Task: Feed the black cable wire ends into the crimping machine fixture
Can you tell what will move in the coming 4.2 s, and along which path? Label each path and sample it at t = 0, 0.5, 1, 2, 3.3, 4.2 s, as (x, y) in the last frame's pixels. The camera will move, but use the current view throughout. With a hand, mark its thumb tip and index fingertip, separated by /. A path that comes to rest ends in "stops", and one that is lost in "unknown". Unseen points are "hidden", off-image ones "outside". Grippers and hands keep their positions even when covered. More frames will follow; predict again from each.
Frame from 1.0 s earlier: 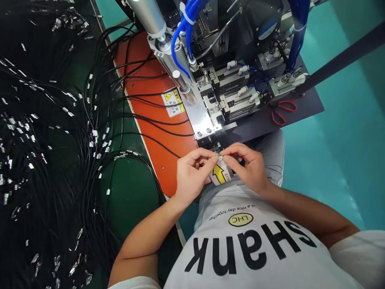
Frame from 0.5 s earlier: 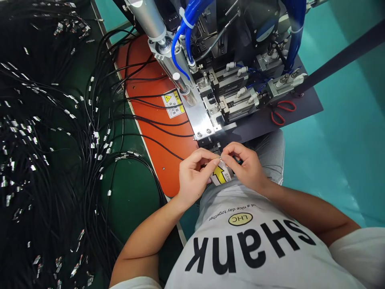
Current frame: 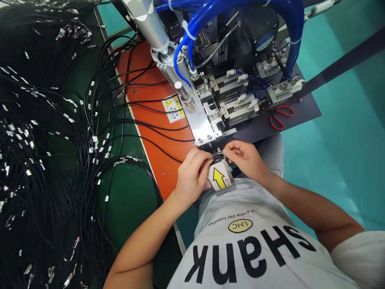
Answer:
left hand: (211, 162)/(214, 159) (208, 159)/(215, 153) stops

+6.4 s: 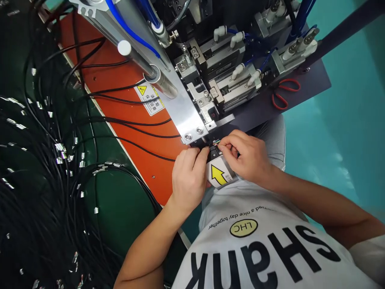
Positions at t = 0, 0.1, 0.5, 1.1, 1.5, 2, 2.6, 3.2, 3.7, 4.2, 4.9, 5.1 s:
black cable: (144, 150) (144, 150) (144, 148) (143, 148) (141, 148) (139, 146) (139, 146) (136, 146) (144, 148) (146, 129) stops
black cable: hidden hidden hidden hidden hidden hidden hidden hidden hidden hidden (121, 204) (146, 213)
left hand: (205, 161)/(212, 147) (204, 161)/(211, 148) (202, 161)/(210, 149) (201, 160)/(208, 150) (202, 161)/(207, 153) (205, 162)/(213, 150) (189, 179)/(193, 164) (186, 183)/(190, 166) (187, 182)/(191, 165) (154, 175)/(154, 154) (104, 218)/(110, 213) (159, 251)/(159, 248)
right hand: (223, 145)/(221, 149) (223, 145)/(222, 149) (220, 142)/(221, 143) (217, 140)/(220, 145) (214, 139)/(217, 145) (218, 139)/(221, 147) (217, 148)/(219, 148) (217, 148)/(218, 148) (237, 138)/(235, 142) (248, 145)/(245, 146) (258, 146)/(256, 148) (257, 148)/(255, 151)

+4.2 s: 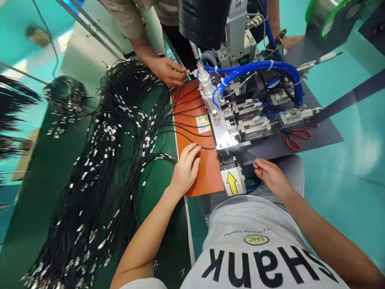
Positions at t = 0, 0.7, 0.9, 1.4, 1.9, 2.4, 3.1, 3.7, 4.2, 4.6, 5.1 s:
black cable: hidden (172, 172) (178, 187) (204, 186) (194, 169) (194, 170) (183, 165) (185, 156) (187, 154) (189, 150) (190, 153)
left hand: (197, 159)/(200, 148) (163, 175)/(166, 175) (178, 217)/(178, 215) (199, 189)/(202, 188) (156, 144)/(148, 136) (162, 135)/(160, 130) (202, 176)/(203, 175) (225, 173)/(229, 173) (226, 172)/(230, 172) (225, 170)/(228, 172) (227, 172)/(231, 167)
right hand: (256, 160)/(255, 163) (264, 163)/(262, 165) (262, 162)/(260, 166) (233, 185)/(222, 186) (234, 201)/(225, 189) (234, 199)/(222, 192) (231, 179)/(229, 179) (241, 167)/(241, 169) (235, 164)/(236, 167) (231, 174)/(234, 174) (230, 171)/(232, 172)

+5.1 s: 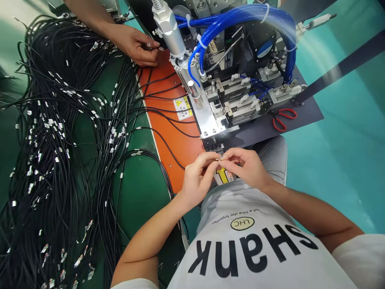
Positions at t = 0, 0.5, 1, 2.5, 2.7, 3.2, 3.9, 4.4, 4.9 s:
black cable: (168, 148) (170, 147) (167, 148) (167, 148) (168, 147) (168, 135) stops
left hand: (217, 165)/(221, 160) (219, 159)/(219, 162) (222, 164)/(222, 161) (223, 161)/(220, 162) (222, 164)/(222, 163) (210, 153)/(216, 148) stops
right hand: (220, 164)/(223, 164) (218, 166)/(222, 167) (220, 165)/(224, 165) (223, 159)/(224, 162) (223, 159)/(226, 162) (223, 142)/(225, 145) stops

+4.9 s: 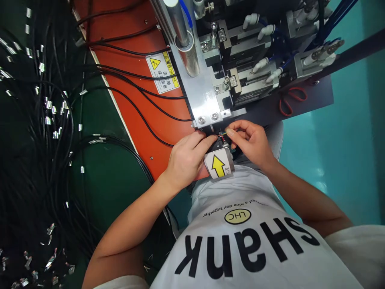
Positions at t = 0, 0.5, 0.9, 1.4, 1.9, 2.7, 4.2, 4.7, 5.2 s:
black cable: (142, 116) (142, 116) (142, 116) (143, 117) (143, 117) (144, 117) (142, 115) (143, 117) (183, 145)
left hand: (207, 146)/(217, 138) (207, 147)/(217, 138) (207, 147)/(217, 138) (208, 147)/(217, 139) (207, 145)/(217, 140) (207, 145)/(218, 138) (197, 158)/(209, 145) (190, 167)/(198, 148) (179, 169)/(186, 156)
right hand: (225, 132)/(227, 133) (223, 132)/(226, 135) (223, 131)/(227, 135) (224, 130)/(226, 133) (225, 141)/(224, 142) (230, 135)/(230, 139) (224, 132)/(226, 137) (240, 125)/(231, 135) (247, 142)/(240, 144)

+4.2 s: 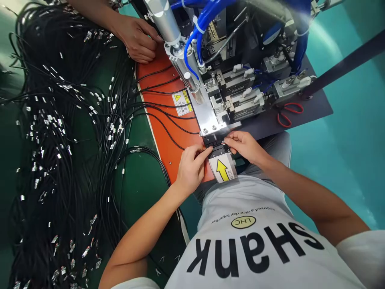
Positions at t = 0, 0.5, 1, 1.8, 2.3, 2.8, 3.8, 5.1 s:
black cable: (167, 131) (167, 132) (194, 152) (171, 124) stops
black cable: hidden hidden hidden (155, 177) (173, 168) (164, 157) (164, 144) (165, 146)
left hand: (203, 160)/(212, 150) (198, 168)/(204, 152) (189, 166)/(195, 158) (154, 216)/(161, 208) (171, 168)/(177, 166) (212, 177)/(220, 161) (219, 163)/(216, 151) (217, 154)/(215, 157)
right hand: (224, 140)/(226, 144) (235, 133)/(231, 143) (242, 147)/(239, 150) (251, 148)/(247, 151) (230, 176)/(223, 156) (217, 168)/(218, 167) (221, 161)/(222, 161) (221, 160)/(223, 163)

